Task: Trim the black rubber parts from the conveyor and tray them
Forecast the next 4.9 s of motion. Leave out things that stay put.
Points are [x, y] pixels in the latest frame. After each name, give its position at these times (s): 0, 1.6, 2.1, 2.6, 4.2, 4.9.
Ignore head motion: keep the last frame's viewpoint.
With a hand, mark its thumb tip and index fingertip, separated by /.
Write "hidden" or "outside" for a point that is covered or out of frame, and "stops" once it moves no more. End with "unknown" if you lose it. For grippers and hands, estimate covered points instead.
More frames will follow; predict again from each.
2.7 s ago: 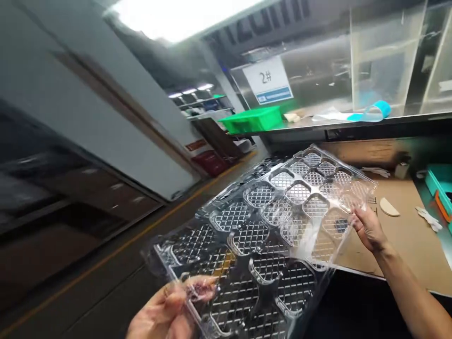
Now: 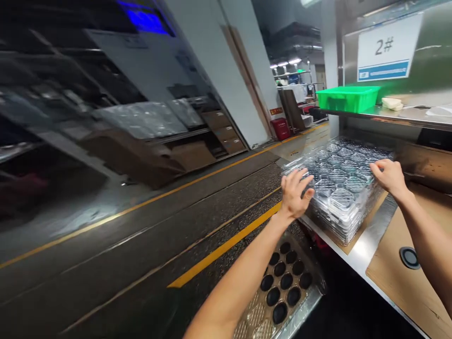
black oval rubber part: [410, 257] [410, 257] [410, 257] [410, 257] [428, 261] [437, 233]
left hand: [314, 190]/[313, 177] [315, 203]/[311, 185] [312, 200]/[308, 183] [311, 221]/[305, 208] [432, 275]/[425, 247] outside/[433, 227]

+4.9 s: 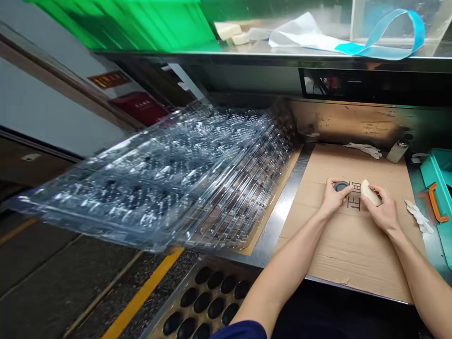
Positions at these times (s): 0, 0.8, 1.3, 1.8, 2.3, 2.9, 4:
half-round cream sponge: [369, 193] [356, 193] [385, 189] [384, 197] [378, 195] [374, 196] [366, 199]
black oval rubber part: [341, 187] [350, 189] [350, 195] [349, 192] [354, 193] [354, 194] [352, 198]
left hand: [354, 186]/[339, 182] [348, 187]/[352, 182] [345, 186]/[353, 184] [345, 187]/[353, 182] [354, 188]/[356, 184] [356, 188]/[343, 174] [349, 190]/[359, 190]
right hand: [362, 198]/[367, 189] [352, 198]/[352, 190] [374, 191]/[380, 182] [371, 200]/[379, 192] [368, 195]/[369, 189] [370, 195]/[374, 189] [358, 199]/[359, 194]

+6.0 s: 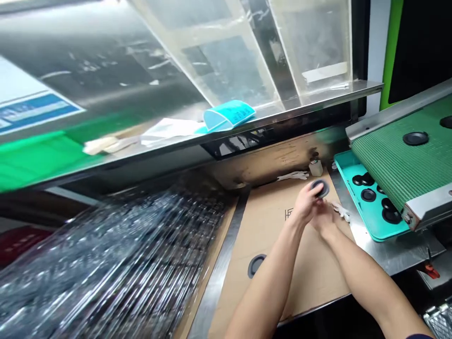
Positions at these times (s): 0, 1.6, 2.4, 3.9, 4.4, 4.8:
black oval rubber part: [320, 188] [287, 215] [289, 218] hidden [298, 224] [293, 221]
small white rag: [342, 212] [316, 156] [292, 195] [301, 214] [304, 214] [313, 204]
left hand: [326, 184]/[324, 185] [281, 210]/[292, 204] [279, 208]/[296, 211] unknown

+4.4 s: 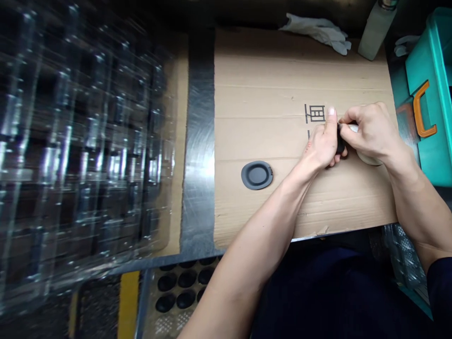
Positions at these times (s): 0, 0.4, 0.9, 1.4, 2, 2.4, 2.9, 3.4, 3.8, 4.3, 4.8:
half-round cream sponge: [369, 158] [369, 158] [363, 144] [330, 117] [333, 130] [340, 117] [355, 121] [355, 115] [353, 118] [352, 123] [354, 128]
black oval rubber part: [340, 140] [330, 132] [323, 123] [335, 112] [332, 120] [332, 123] [328, 115] [343, 108] [308, 80] hidden hidden
small white rag: [352, 128] [371, 117] [391, 137] stops
left hand: [322, 107]/[352, 134] [315, 99]/[346, 128] [305, 100]/[339, 118] [315, 108]/[335, 103] [320, 111]/[339, 108] [321, 113]/[341, 112] [311, 106]/[333, 101] [358, 116]/[321, 77] [307, 72]/[304, 95] outside unknown
right hand: [343, 128]/[342, 133] [353, 118]/[351, 119] [350, 150]/[359, 143] [322, 129]/[320, 111] [331, 141]/[323, 125] [329, 140]/[324, 125] [350, 129]/[346, 125] [348, 129]/[346, 120] [347, 132]/[344, 122] [343, 137]/[340, 133] unknown

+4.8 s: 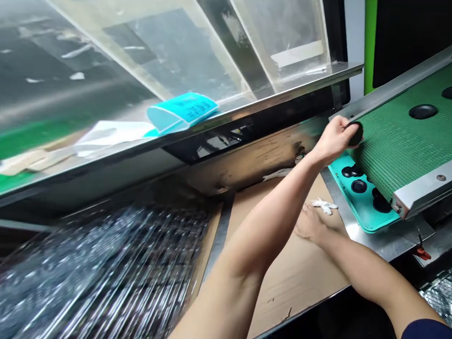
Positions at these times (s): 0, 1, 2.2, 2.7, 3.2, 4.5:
half-round cream sponge: [296, 210] [294, 219] [299, 216] [274, 221] [287, 209] [281, 219]
black oval rubber part: [343, 165] [280, 212] [275, 218] [280, 213] [282, 215] [282, 211]

